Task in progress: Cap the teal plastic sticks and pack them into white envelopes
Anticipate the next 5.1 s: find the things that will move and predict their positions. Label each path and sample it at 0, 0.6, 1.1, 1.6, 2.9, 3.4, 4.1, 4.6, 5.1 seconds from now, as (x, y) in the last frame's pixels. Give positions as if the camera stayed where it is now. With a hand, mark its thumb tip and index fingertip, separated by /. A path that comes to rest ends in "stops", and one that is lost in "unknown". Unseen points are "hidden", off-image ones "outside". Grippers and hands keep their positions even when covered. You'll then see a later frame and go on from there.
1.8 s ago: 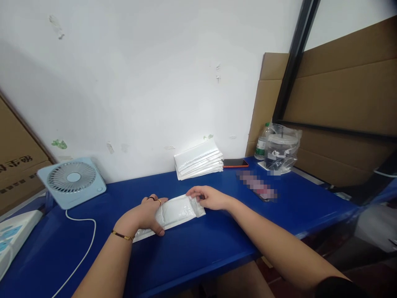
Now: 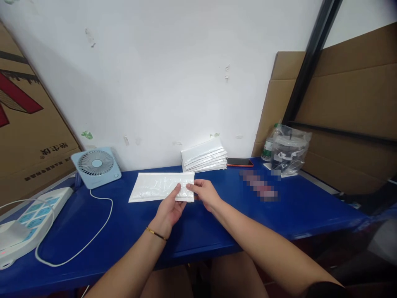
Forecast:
white padded envelope: (163, 187) (157, 169) stops
white padded envelope: (202, 150) (202, 150) (200, 150) (191, 161) (174, 181) (150, 170) (138, 180) (137, 189) (137, 189)
bunch of teal plastic sticks: hidden hidden hidden hidden (211, 187) (201, 192) (200, 190) (208, 188) (206, 191)
left hand: (181, 185)/(180, 184) (173, 166)/(171, 172) (167, 175)/(165, 171) (184, 179)/(178, 159) (164, 187)/(178, 178) (144, 177)/(160, 165) (146, 196)/(146, 166) (201, 203)/(198, 177) (197, 196)/(196, 189)
right hand: (188, 185)/(187, 185) (197, 183)/(194, 182) (217, 150)/(213, 150) (200, 158)/(197, 158) (216, 193)/(206, 177) (209, 200)/(200, 182) (211, 199)/(203, 177) (226, 195)/(214, 175) (221, 194)/(217, 185)

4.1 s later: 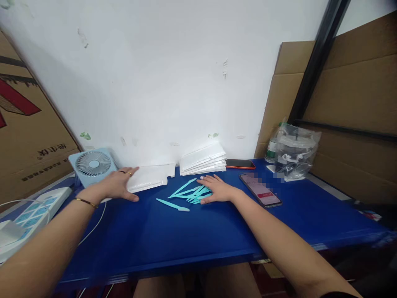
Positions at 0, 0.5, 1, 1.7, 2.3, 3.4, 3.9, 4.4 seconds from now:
white padded envelope: (131, 182) (130, 191) stops
bunch of teal plastic sticks: (194, 194) (202, 192) (200, 195) (194, 202) stops
left hand: (137, 199)/(140, 168) (194, 207)/(193, 180) (191, 200)/(191, 192) (191, 195)/(194, 195) (186, 186)/(187, 186) (185, 188)/(186, 187) (188, 190)/(187, 194) (182, 187)/(181, 190)
right hand: (205, 204)/(198, 180) (222, 200)/(211, 178) (217, 198)/(214, 189) (203, 193)/(201, 191) (205, 186)/(206, 187) (208, 185)/(209, 183) (204, 191)/(204, 189) (205, 187)/(206, 187)

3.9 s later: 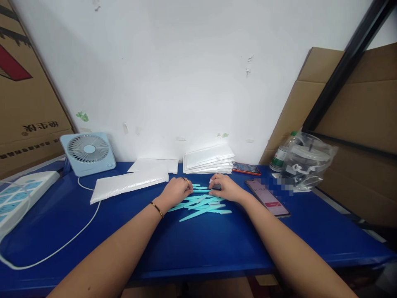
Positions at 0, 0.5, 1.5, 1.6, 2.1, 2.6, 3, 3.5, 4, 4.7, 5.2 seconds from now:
left hand: (193, 190)/(191, 194) (186, 185)/(185, 189) (191, 199)/(188, 198) (190, 199)/(187, 198) (190, 198)/(187, 198) (188, 183)/(186, 187) (185, 187)/(184, 185) (189, 192)/(187, 193) (191, 193)/(189, 197) (196, 199)/(194, 200) (190, 188)/(188, 191)
right hand: (210, 193)/(210, 191) (212, 189)/(212, 188) (234, 148)/(224, 141) (244, 131)/(231, 122) (241, 136)/(222, 127) (207, 188)/(206, 188) (211, 186)/(211, 185) (202, 193)/(201, 193) (203, 195)/(203, 197) (218, 197)/(216, 198) (211, 193)/(213, 193)

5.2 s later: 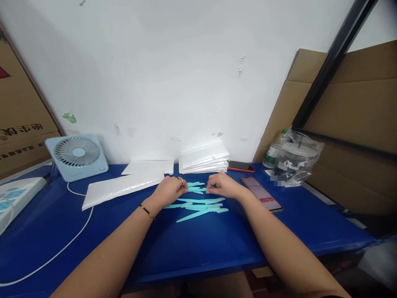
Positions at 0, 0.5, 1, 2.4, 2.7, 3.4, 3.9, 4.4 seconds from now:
left hand: (187, 189)/(185, 192) (194, 202)/(192, 199) (195, 204)/(191, 203) (193, 197)/(192, 197) (188, 188)/(184, 194) (180, 196)/(180, 198) (193, 189)/(191, 187) (193, 200)/(190, 202)
right hand: (208, 192)/(210, 192) (214, 173)/(210, 173) (212, 174)/(218, 184) (214, 195)/(211, 195) (212, 190)/(210, 190) (201, 196)/(199, 191) (215, 186)/(213, 183) (215, 201)/(215, 200)

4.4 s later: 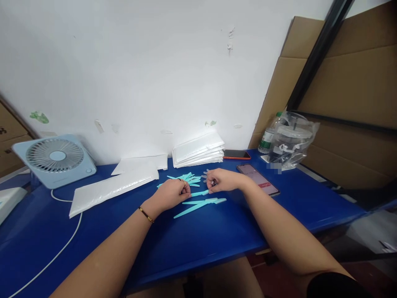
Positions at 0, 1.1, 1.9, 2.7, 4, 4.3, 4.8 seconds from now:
teal plastic stick: hidden hidden hidden hidden (195, 192) (195, 205) (195, 205)
small translucent cap: hidden hidden hidden hidden hidden (217, 184) (217, 192)
left hand: (189, 194)/(186, 197) (192, 196)/(188, 187) (185, 179)/(185, 185) (180, 174)/(180, 177) (190, 192)/(188, 196) (193, 196)/(189, 196) (182, 185)/(179, 192)
right hand: (212, 193)/(211, 192) (211, 177)/(214, 176) (206, 175)/(201, 171) (208, 167)/(207, 167) (212, 176)/(211, 176) (223, 185)/(219, 182) (223, 183)/(220, 183)

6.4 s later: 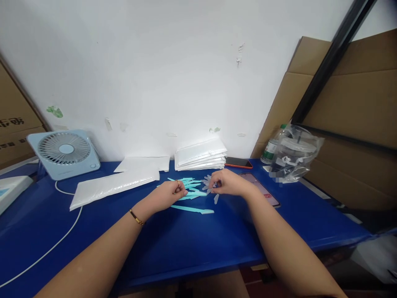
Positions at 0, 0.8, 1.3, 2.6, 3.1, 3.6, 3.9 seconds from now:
left hand: (189, 192)/(182, 197) (187, 198)/(187, 200) (188, 198)/(188, 200) (191, 198)/(195, 191) (187, 191)/(191, 189) (189, 197)/(194, 196) (186, 197)/(192, 190)
right hand: (213, 193)/(209, 191) (206, 196)/(205, 197) (203, 198)/(203, 199) (206, 193)/(206, 192) (207, 192)/(209, 191) stops

